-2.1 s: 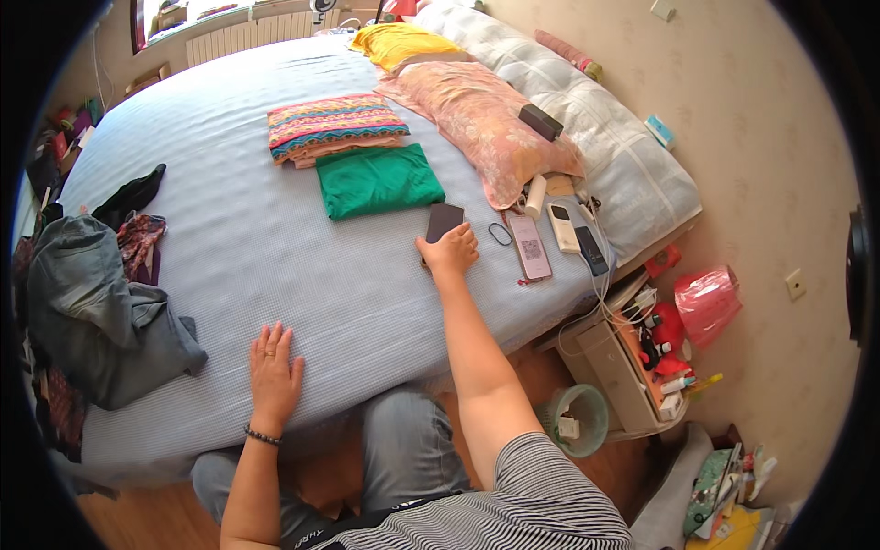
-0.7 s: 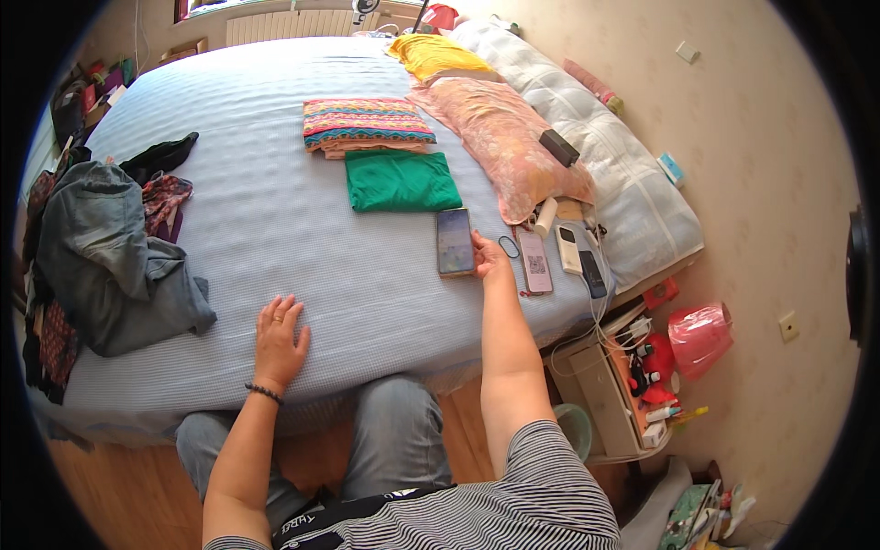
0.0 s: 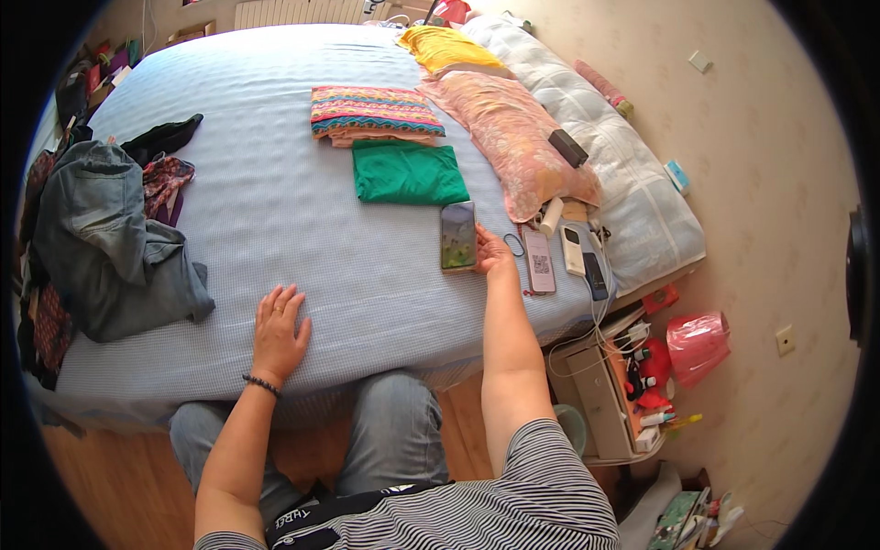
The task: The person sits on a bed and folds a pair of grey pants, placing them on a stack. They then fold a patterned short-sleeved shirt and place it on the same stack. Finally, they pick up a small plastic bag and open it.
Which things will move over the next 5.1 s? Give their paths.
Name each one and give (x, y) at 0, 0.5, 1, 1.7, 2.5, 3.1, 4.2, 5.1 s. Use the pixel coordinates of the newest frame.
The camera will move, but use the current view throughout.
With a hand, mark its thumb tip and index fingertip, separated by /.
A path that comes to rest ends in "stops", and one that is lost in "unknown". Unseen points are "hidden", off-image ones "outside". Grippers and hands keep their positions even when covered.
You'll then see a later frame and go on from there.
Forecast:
dark smartphone in olive case: (458, 238) (475, 251) (494, 249) stops
right hand: (477, 222)/(468, 225) (493, 236)/(484, 240) (512, 261)/(509, 253) (506, 263)/(504, 257) (516, 275)/(514, 266) (505, 273)/(505, 265) (485, 278)/(502, 263) (472, 278)/(496, 262)

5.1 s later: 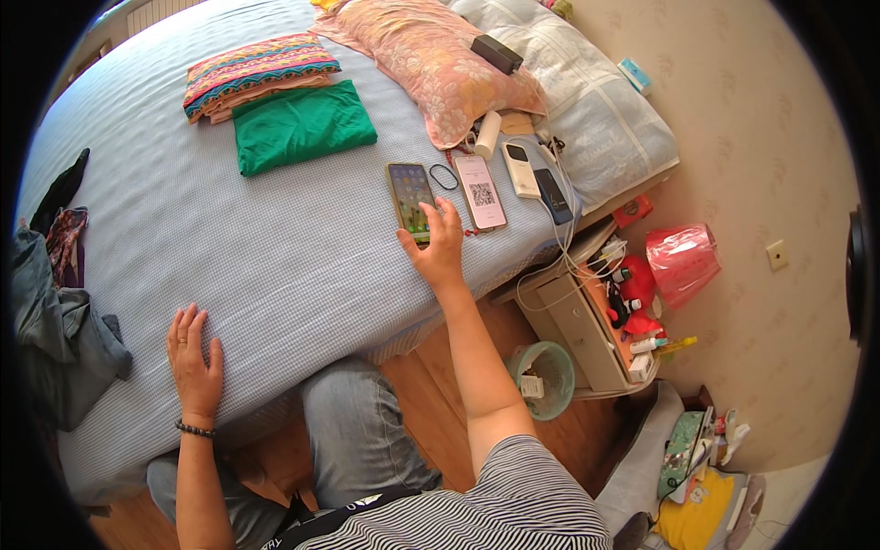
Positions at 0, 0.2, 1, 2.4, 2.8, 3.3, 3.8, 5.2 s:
grey denim pants: (58, 337) (58, 337) (58, 337) (58, 337) (58, 337) (47, 327) (256, 324) (191, 404)
right hand: (398, 232)/(425, 205) (397, 232)/(422, 205) (392, 230)/(424, 199) (276, 340)/(268, 307) (197, 364)/(188, 334) (106, 353)/(107, 314) (434, 320)/(442, 288) (323, 398)/(317, 366)

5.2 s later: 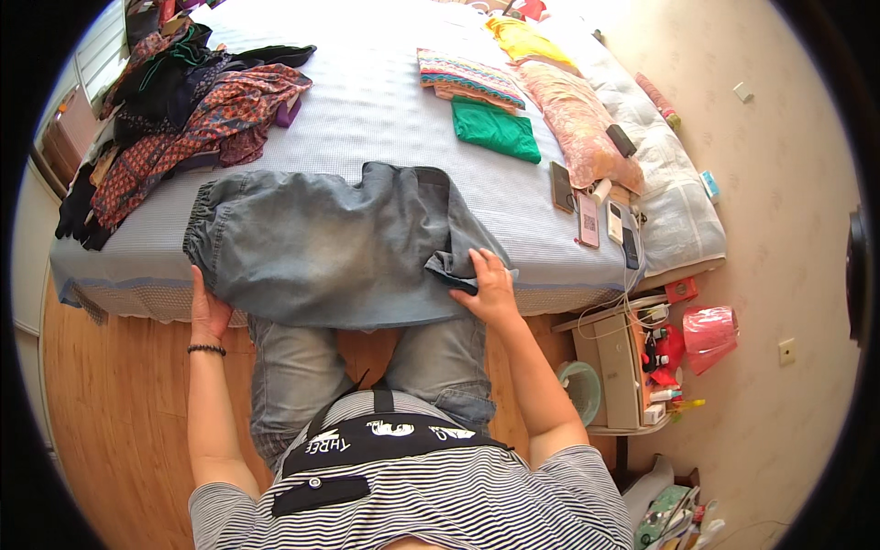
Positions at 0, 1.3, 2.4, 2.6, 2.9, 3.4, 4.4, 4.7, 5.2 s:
dark smartphone in olive case: (561, 187) (549, 188) (544, 194) (545, 192) (539, 192) stops
grey denim pants: (337, 250) (333, 278) (339, 273) stops
left hand: (194, 267)/(218, 258) (183, 265)/(184, 259) (187, 260)/(187, 257) stops
right hand: (461, 283)/(472, 257) (536, 188)/(566, 187) (528, 196)/(556, 192) (528, 197)/(559, 190) (525, 200)/(553, 184) (527, 196)/(546, 183) stops

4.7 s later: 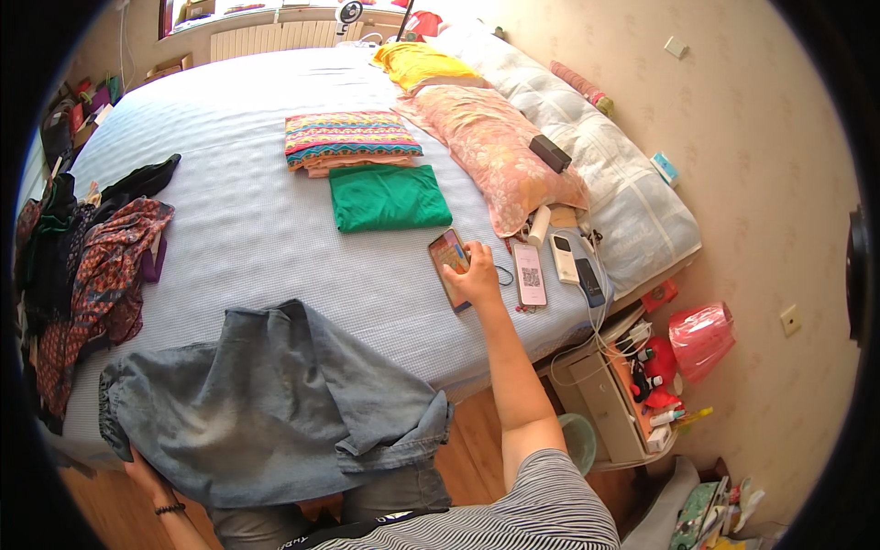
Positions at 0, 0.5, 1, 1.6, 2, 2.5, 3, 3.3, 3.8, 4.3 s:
grey denim pants: (270, 410) (270, 408) (270, 408) (270, 408) (271, 407) (271, 407) (253, 412) (240, 426) (216, 411) (245, 429)
left hand: (129, 437)/(130, 426) (129, 437)/(130, 427) (129, 437)/(130, 425) (130, 435)/(130, 425) (130, 436)/(130, 425) (130, 435)/(131, 426) (125, 462)/(123, 452) (101, 434)/(118, 426) unknown
right hand: (446, 267)/(466, 247) (444, 265)/(464, 248) (443, 265)/(462, 247) (446, 263)/(465, 247) (446, 264)/(466, 247) (443, 284)/(483, 256) (420, 282)/(446, 246) (407, 434)/(391, 410) (513, 256)/(508, 248) (357, 526)/(340, 510)

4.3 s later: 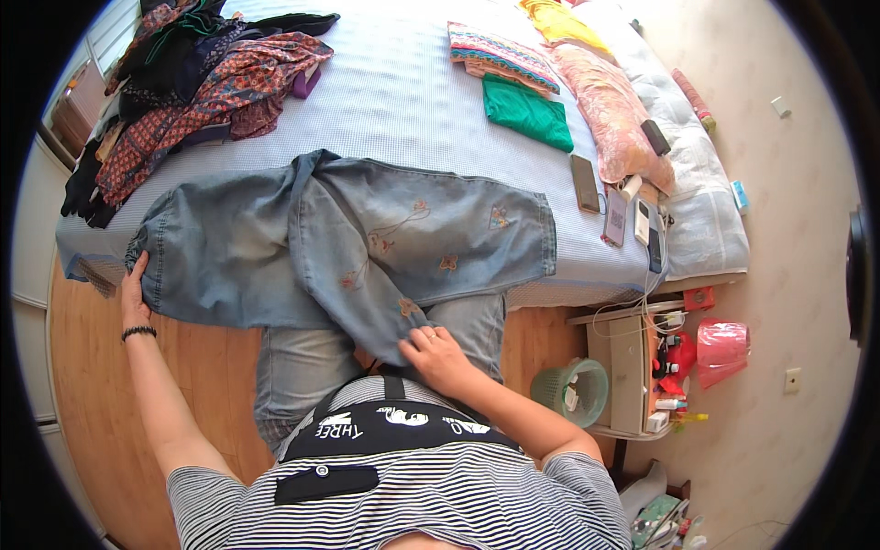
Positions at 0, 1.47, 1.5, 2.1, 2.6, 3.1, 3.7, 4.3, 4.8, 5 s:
grey denim pants: (344, 247) (370, 239) (373, 238) (378, 263) (383, 227) (393, 241) (373, 245) (310, 251) (275, 229) (224, 159)
left hand: (144, 254)/(146, 250) (152, 272)/(165, 263) (152, 272)/(165, 262) (163, 234)/(169, 230) (132, 173)/(145, 165) (212, 216)/(192, 196) (399, 324)/(386, 274) (410, 331)/(404, 329) (262, 309)/(261, 268) (112, 156)/(127, 118)
right hand: (412, 372)/(406, 349) (539, 230)/(550, 227) (537, 228)/(549, 226) (612, 238)/(614, 233) (657, 210)/(650, 207) (595, 247)/(592, 246) (576, 135)/(562, 110) (404, 179)/(398, 157) (424, 168)/(422, 169) (474, 64)/(460, 74)

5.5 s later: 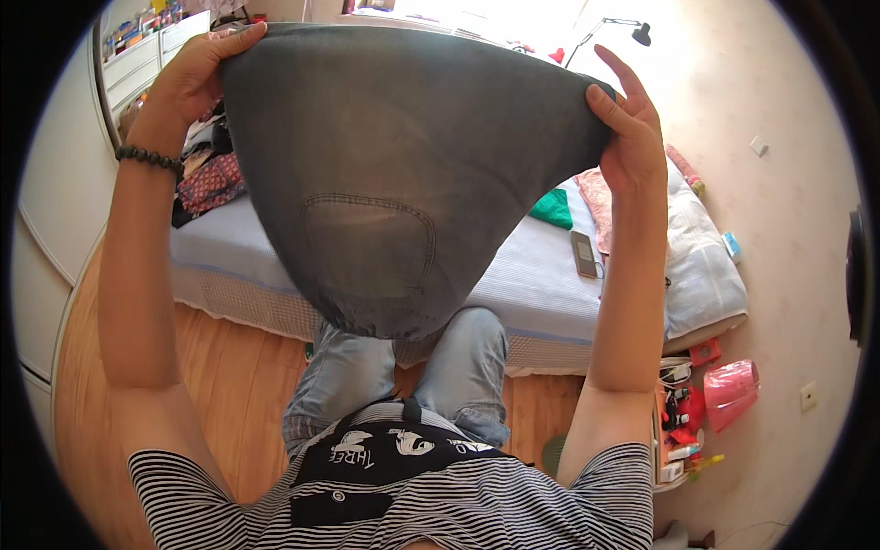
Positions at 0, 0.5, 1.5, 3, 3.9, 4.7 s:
grey denim pants: (396, 165) (451, 102) (433, 249) (430, 270) (428, 273) (550, 172)
left hand: (259, 26)/(266, 39) outside (354, 314)/(359, 298) (430, 252)/(425, 228) (374, 248)/(375, 260) (504, 154)/(503, 167)
right hand: (588, 89)/(589, 59) (594, 60)/(594, 46) (499, 338)/(498, 327) (424, 253)/(443, 233) (473, 273)/(473, 284) (599, 193)/(612, 196)

